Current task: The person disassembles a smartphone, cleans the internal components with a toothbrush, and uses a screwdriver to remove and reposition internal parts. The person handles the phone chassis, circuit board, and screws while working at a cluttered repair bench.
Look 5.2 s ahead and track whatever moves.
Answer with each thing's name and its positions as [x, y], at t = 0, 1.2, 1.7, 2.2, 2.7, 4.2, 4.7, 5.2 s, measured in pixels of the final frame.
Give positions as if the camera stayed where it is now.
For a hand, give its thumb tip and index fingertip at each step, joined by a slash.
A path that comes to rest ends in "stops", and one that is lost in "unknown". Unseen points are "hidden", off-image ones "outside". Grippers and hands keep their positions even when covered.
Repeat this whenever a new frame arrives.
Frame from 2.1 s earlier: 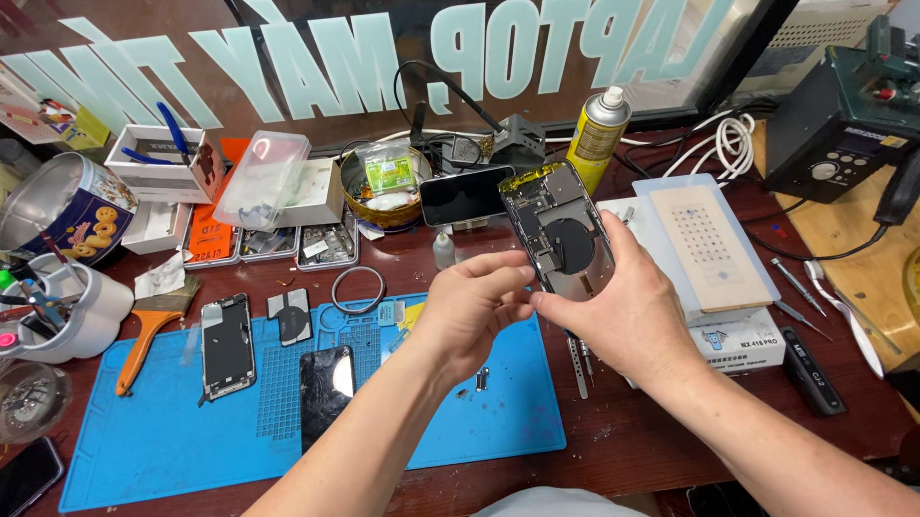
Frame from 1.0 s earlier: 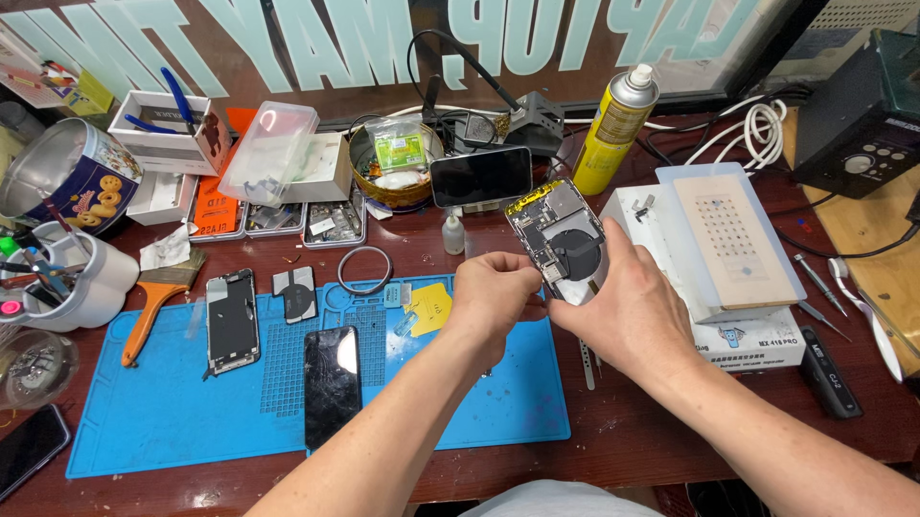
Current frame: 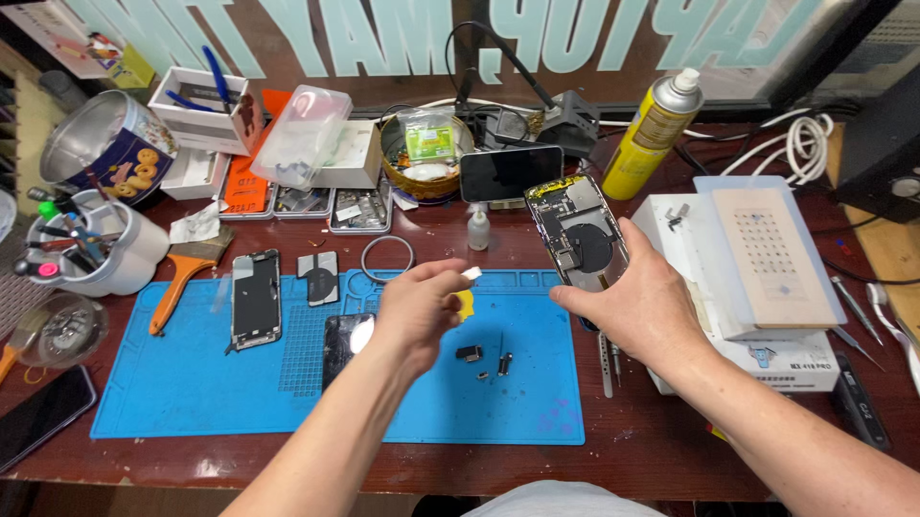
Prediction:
opened phone chassis: [578, 240] [488, 238] [511, 232] [559, 223] [570, 223] [664, 232] [786, 231] [768, 248]
small white SIM card: [471, 273] [269, 352] stops
small metal SIM reader module: [566, 261] [479, 261] [501, 249] [529, 234] [542, 232] [637, 228] [755, 225] [743, 251]
left hand: [466, 285]/[463, 268] [258, 357]/[260, 347] [368, 256]/[371, 249] [524, 257]/[534, 224] [535, 257]/[545, 220] [625, 250]/[642, 226] [756, 247]/[746, 228] [659, 229]/[668, 240]
right hand: [555, 296]/[613, 223] [476, 301]/[529, 211] [523, 259]/[510, 244] [540, 271]/[583, 210] [570, 247]/[571, 212] [659, 248]/[687, 200] [823, 235]/[806, 223] [807, 253]/[799, 242]

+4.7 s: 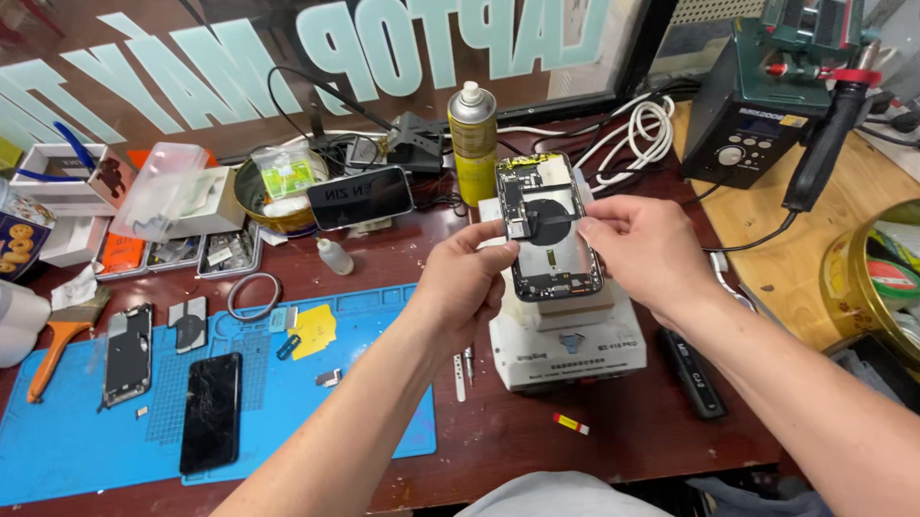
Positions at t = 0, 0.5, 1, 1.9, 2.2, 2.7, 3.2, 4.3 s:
opened phone chassis: [548, 228] [571, 242] [575, 249] stops
small metal SIM reader module: [517, 228] [548, 249] stops
left hand: [517, 249]/[520, 230] [457, 243]/[476, 250] [518, 286]/[504, 259] [545, 283]/[537, 266] [547, 276]/[536, 260] [545, 273]/[530, 249] [529, 246]/[529, 250] [463, 333]/[459, 328]
right hand: [581, 227]/[577, 216] [603, 240]/[604, 230] [566, 250]/[551, 233] [570, 252]/[572, 249] [572, 243]/[573, 242] [572, 237]/[571, 239] [541, 242]/[534, 240] [692, 273]/[688, 274]

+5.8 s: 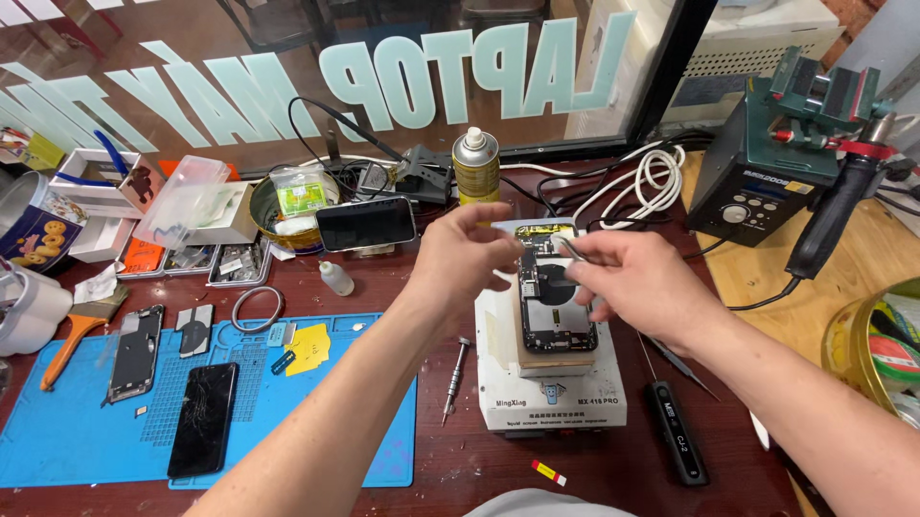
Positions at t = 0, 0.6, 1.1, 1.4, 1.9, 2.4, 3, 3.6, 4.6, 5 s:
small metal SIM reader module: [529, 289] hidden hidden hidden hidden hidden [368, 277] hidden [269, 392] [268, 392]
curved metal tweezers: [578, 254] [563, 286] [563, 286] [563, 286] [560, 284] [579, 278] [595, 259] [405, 293] [389, 296] [391, 294]
left hand: [516, 246]/[510, 216] [530, 301]/[528, 274] [535, 306]/[529, 280] [537, 305]/[530, 276] [531, 302]/[532, 283] [529, 298]/[530, 282] [365, 285]/[353, 274] [257, 410]/[242, 406] stops
right hand: [571, 267]/[559, 255] [569, 301]/[563, 280] [570, 300]/[564, 282] [569, 297]/[558, 279] [568, 296]/[558, 282] [579, 289]/[574, 272] [598, 272]/[589, 260] [409, 305]/[405, 294] [394, 309]/[390, 301] [397, 308]/[393, 300]

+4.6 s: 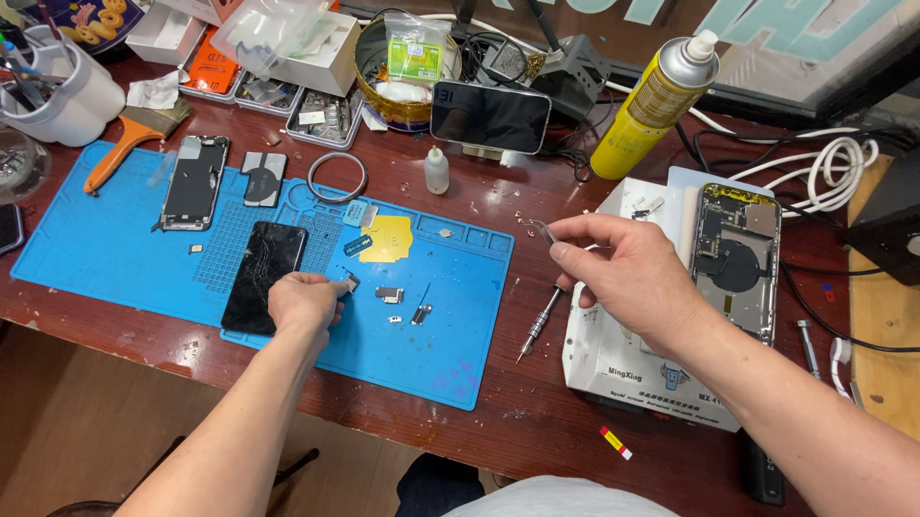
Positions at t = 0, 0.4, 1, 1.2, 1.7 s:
curved metal tweezers: [549, 234] [557, 234] [791, 250] [775, 282] [746, 303]
left hand: [343, 288]/[330, 287] [336, 290]/[324, 290] [603, 261]/[598, 265] [685, 300]/[670, 291] [689, 313]/[677, 286]
right hand: [557, 253]/[545, 239] [566, 255]/[552, 240] [782, 269]/[774, 248] [782, 302]/[783, 275] [769, 320]/[756, 304]

